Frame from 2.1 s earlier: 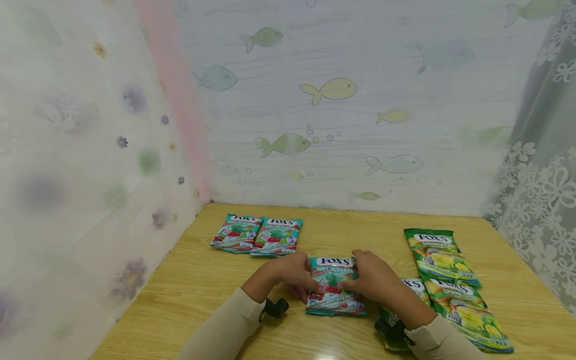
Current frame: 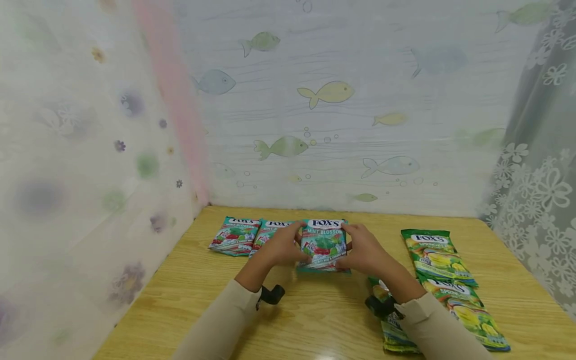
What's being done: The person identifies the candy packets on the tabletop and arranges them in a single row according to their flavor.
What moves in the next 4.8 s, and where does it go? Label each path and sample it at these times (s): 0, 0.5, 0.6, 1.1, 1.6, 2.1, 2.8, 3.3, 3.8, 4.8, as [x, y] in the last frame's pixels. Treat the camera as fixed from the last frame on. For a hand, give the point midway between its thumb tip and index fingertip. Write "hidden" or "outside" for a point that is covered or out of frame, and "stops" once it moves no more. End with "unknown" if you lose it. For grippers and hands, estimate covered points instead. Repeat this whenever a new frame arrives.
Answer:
teal Fox's mint candy packet: [323, 246] [319, 236] [317, 235] [316, 237] [317, 239] stops
left hand: [309, 241] [306, 234] [305, 233] [303, 236] [303, 240] [302, 242] [301, 244] [302, 245] [302, 246] [301, 250]

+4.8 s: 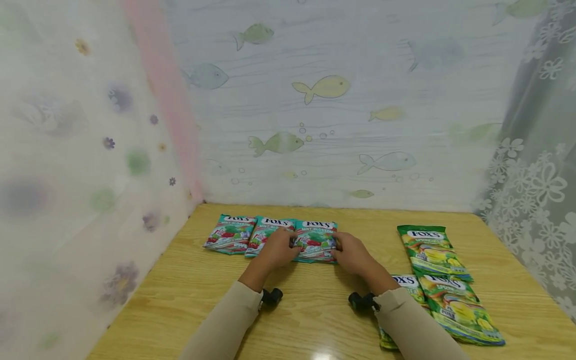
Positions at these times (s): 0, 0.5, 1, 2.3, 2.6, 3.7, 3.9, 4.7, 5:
green Fox's tea candy packet: [432, 251] [432, 251] [432, 251] [432, 251] [433, 252] [434, 251] [434, 249] [426, 238] [420, 236]
left hand: [298, 247] [308, 233] [344, 227] [402, 237] [409, 240] [411, 237] [410, 235] [406, 224] [400, 222]
right hand: [327, 241] [338, 234] [372, 227] [460, 238] unknown

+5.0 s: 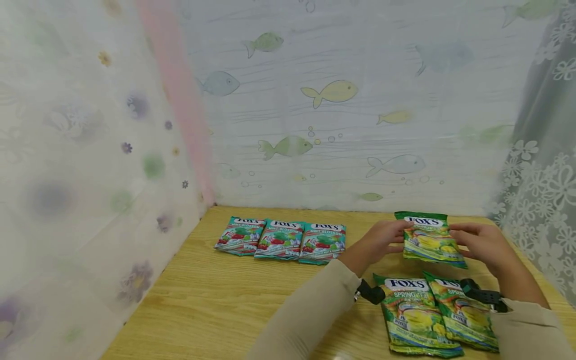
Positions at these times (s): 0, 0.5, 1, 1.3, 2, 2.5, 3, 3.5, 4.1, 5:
green Fox's tea candy packet: [429, 238] [410, 236] [395, 236] [381, 235] [369, 237] [366, 241] stops
left hand: [409, 225] [389, 221] [372, 221] [360, 222] [349, 226] [346, 230] [348, 234] [350, 234] [354, 237] [354, 241]
right hand: [446, 228] [427, 226] [409, 228] [395, 228] [382, 229] [377, 233] [376, 235] [376, 235] [375, 236] [373, 243]

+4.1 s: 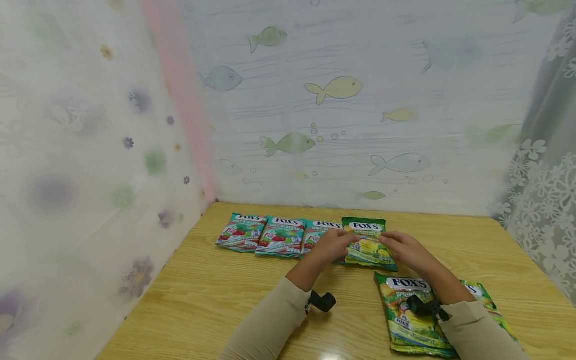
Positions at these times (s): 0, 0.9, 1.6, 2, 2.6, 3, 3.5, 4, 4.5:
left hand: [356, 236] [355, 240] [356, 243] [356, 243] [365, 246] [376, 259] [378, 275] [384, 293] [385, 294]
right hand: [377, 235] [374, 242] [379, 239] [383, 237] [385, 235] [396, 242] [414, 258] [426, 272] [427, 281]

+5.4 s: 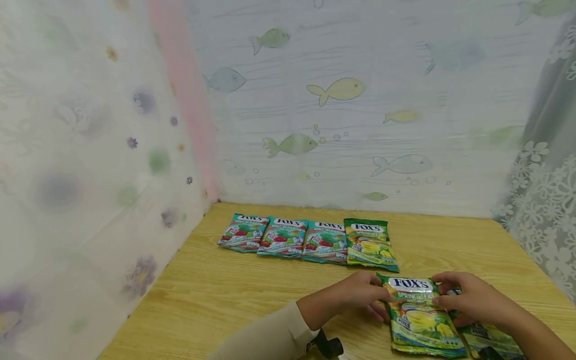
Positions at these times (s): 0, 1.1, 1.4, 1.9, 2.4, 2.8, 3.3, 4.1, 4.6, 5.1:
green Fox's tea candy packet: [419, 316] [422, 305] [424, 297] [425, 280] [424, 257] [423, 241] [420, 235] [414, 240] [413, 245] [414, 247]
left hand: [388, 292] [389, 280] [389, 272] [391, 255] [391, 236] [393, 225] [390, 222] [382, 230] stops
right hand: [428, 287] [431, 278] [432, 270] [436, 255] [436, 237] [439, 226] [436, 221] [426, 228] [420, 233] [417, 236]

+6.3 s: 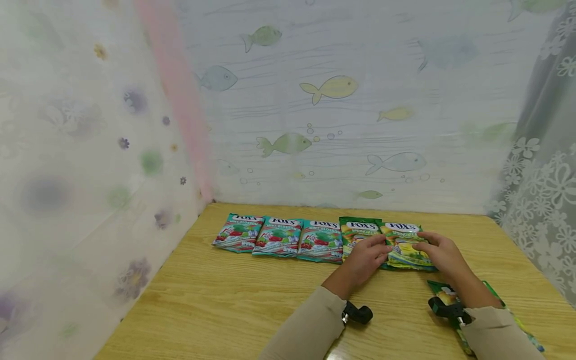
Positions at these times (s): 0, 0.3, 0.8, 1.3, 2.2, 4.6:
green Fox's tea candy packet: [453, 307] [453, 307] [453, 307] [453, 307] [453, 307] [493, 317]
right hand: [412, 237] [415, 244] [416, 245] [415, 246] [443, 253] unknown

